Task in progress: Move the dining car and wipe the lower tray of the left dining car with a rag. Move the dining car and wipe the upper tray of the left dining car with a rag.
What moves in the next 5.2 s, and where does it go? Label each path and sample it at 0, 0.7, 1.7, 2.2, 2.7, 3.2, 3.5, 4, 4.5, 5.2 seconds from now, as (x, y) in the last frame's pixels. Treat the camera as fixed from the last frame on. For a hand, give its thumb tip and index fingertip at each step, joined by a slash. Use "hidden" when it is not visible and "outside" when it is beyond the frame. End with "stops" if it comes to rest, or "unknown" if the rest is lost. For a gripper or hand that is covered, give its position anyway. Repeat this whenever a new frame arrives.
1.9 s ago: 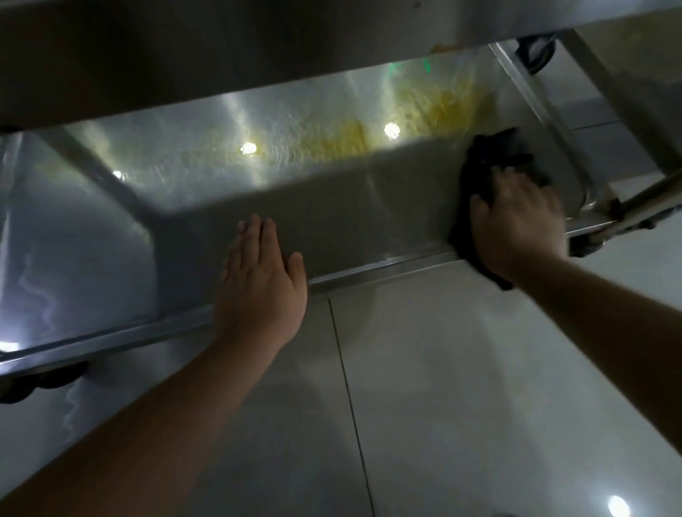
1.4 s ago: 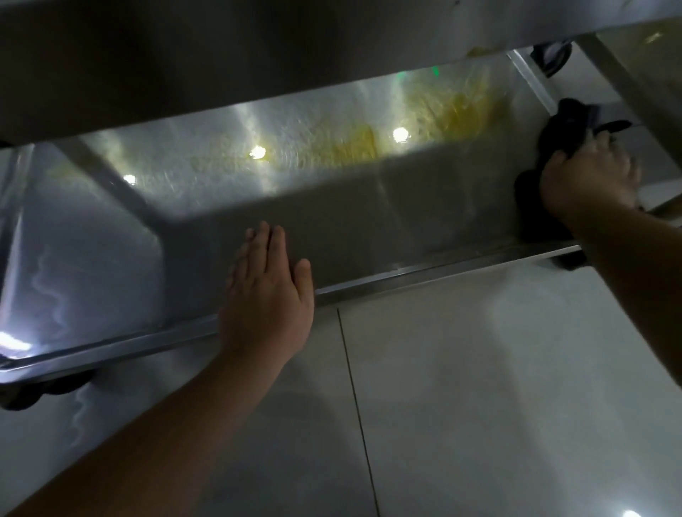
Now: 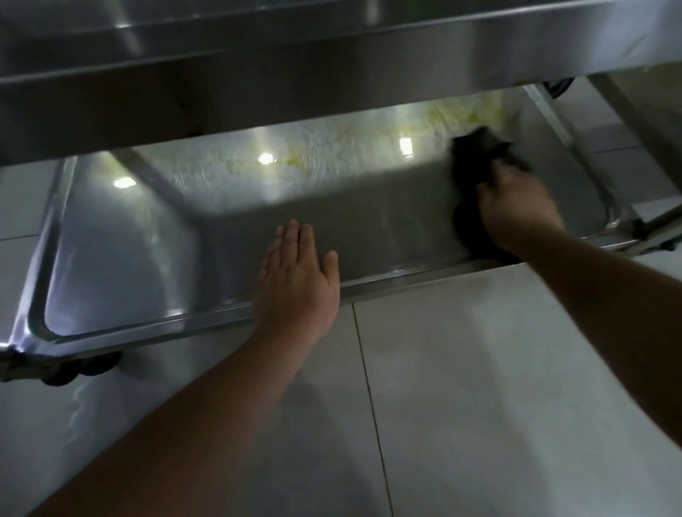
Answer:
black rag: (480, 179) (285, 214) (229, 196) (519, 188) (250, 274) (226, 320) (230, 335) outside hidden hidden
left hand: (327, 249)/(301, 223) (178, 298)/(159, 270) (180, 300)/(160, 266) (181, 302)/(159, 269) (181, 295)/(158, 266) (183, 285)/(173, 259) (183, 302)/(177, 283) outside/(103, 516) unknown
right hand: (486, 189)/(496, 175) (296, 233)/(282, 205) (228, 211)/(229, 182) (512, 190)/(535, 189) (245, 321)/(262, 283) (239, 339)/(235, 315) (233, 349)/(227, 327) outside unknown

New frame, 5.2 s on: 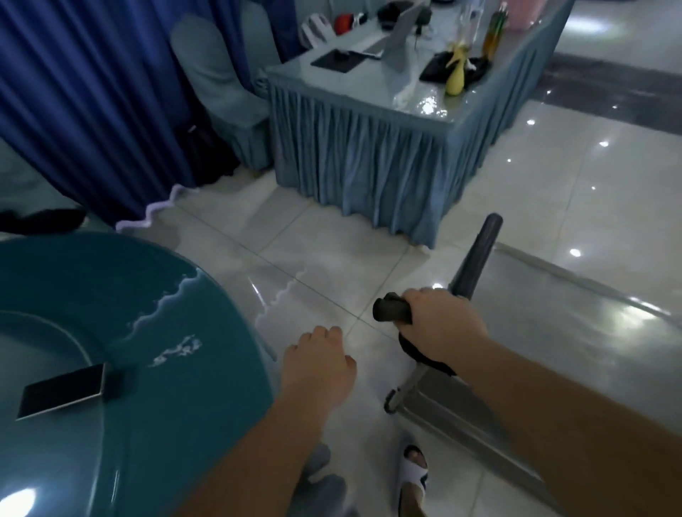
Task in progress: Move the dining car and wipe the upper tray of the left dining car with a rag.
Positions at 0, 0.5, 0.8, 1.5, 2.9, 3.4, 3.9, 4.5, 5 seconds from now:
black rag: (400, 318) (428, 216) (444, 199) (438, 158) (623, 124) outside outside outside outside
left hand: (346, 348)/(339, 332) (378, 225)/(368, 219) (391, 194)/(384, 190) (401, 145)/(401, 144) (601, 99)/(609, 101) outside outside outside outside
right hand: (396, 313)/(406, 313) (427, 212)/(437, 214) (442, 194)/(450, 198) (437, 155)/(444, 159) (625, 122)/(623, 127) outside outside outside outside

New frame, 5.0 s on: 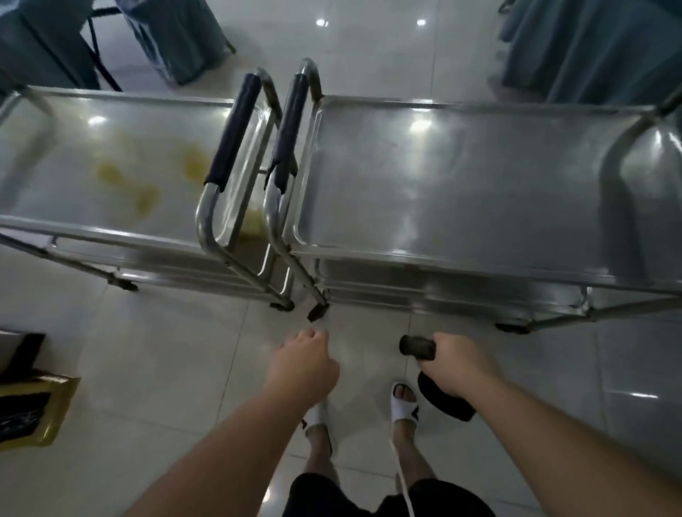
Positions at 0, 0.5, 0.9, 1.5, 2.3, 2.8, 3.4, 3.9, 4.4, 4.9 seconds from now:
black rag: (424, 357) (388, 352) (385, 339) (364, 303) (331, 283) (333, 271) (334, 281) (334, 250) (371, 272) (339, 257)
left hand: (330, 357)/(325, 338) (335, 348)/(332, 333) (347, 354)/(343, 343) (346, 314)/(346, 301) (324, 301)/(316, 295) (324, 288)/(323, 292) stops
right hand: (424, 357)/(429, 358) (389, 353)/(393, 357) (383, 338)/(387, 339) (364, 306)/(365, 301) (331, 285)/(327, 272) (329, 271)/(325, 260) (338, 288)/(332, 278) (330, 256)/(332, 244) (371, 279)/(375, 267) (338, 264)/(341, 255)

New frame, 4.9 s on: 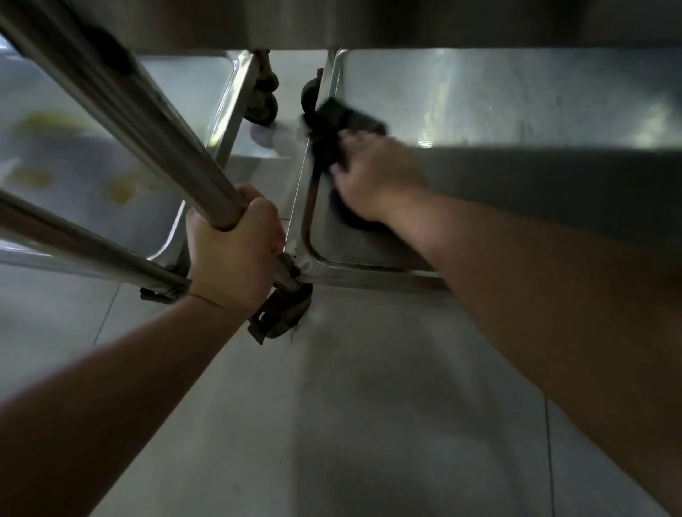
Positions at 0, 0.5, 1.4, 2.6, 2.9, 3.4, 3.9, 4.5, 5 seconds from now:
black rag: (341, 144) (567, 135) (494, 236) (635, 228) outside outside outside outside outside
left hand: (271, 214)/(272, 231) (272, 215)/(267, 229) (261, 207)/(270, 212) (661, 234)/(629, 201) (632, 271)/(596, 220) (607, 277)/(583, 231) (606, 279)/(581, 236) (605, 286)/(583, 241) (599, 288)/(583, 244)
right hand: (337, 161)/(345, 143) (559, 142)/(586, 141) (497, 264)/(485, 216) (619, 298)/(587, 235) outside outside/(675, 236) outside outside outside

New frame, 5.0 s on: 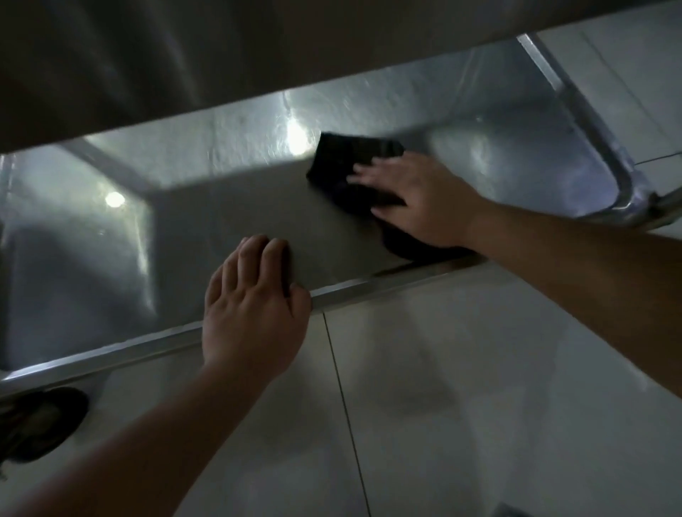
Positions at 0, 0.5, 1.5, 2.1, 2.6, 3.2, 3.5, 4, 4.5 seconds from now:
black rag: (360, 181) (441, 97) (316, 115) (385, 142) (166, 260) (568, 155) (461, 173) (304, 237) (318, 161)
left hand: (294, 289)/(279, 250) (297, 282)/(282, 245) (98, 306)/(65, 280) (96, 309)/(71, 280) (101, 306)/(74, 282) (101, 309)/(77, 285) (104, 308)/(78, 287) (208, 321)/(187, 282) (258, 295)/(229, 255)
right hand: (374, 211)/(357, 180) (431, 112)/(444, 112) (293, 128)/(315, 113) (380, 165)/(394, 143) (177, 301)/(166, 258) (545, 171)/(574, 152) (428, 203)/(459, 172) (315, 280)/(299, 233) (307, 193)/(311, 157)

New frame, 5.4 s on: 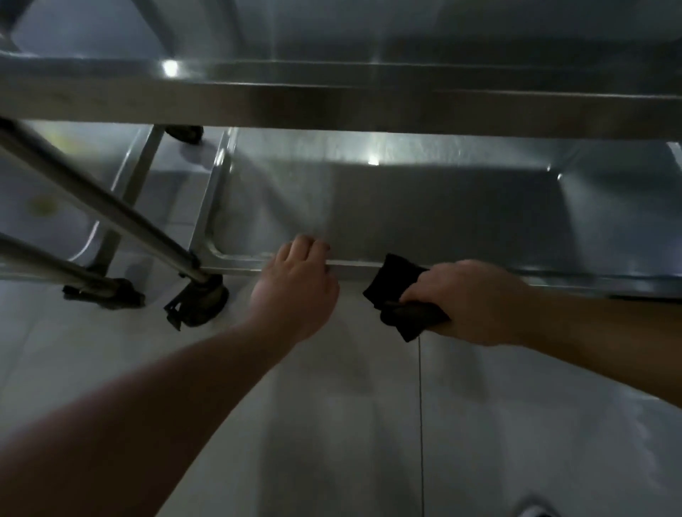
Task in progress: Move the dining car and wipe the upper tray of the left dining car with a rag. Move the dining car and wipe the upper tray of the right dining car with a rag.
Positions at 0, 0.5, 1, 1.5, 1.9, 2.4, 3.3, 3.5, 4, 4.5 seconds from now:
black rag: (405, 298) outside hidden hidden hidden hidden hidden hidden hidden hidden
left hand: (332, 274)/(323, 249) (255, 507)/(242, 478) unknown
right hand: (415, 320)/(407, 306) outside unknown

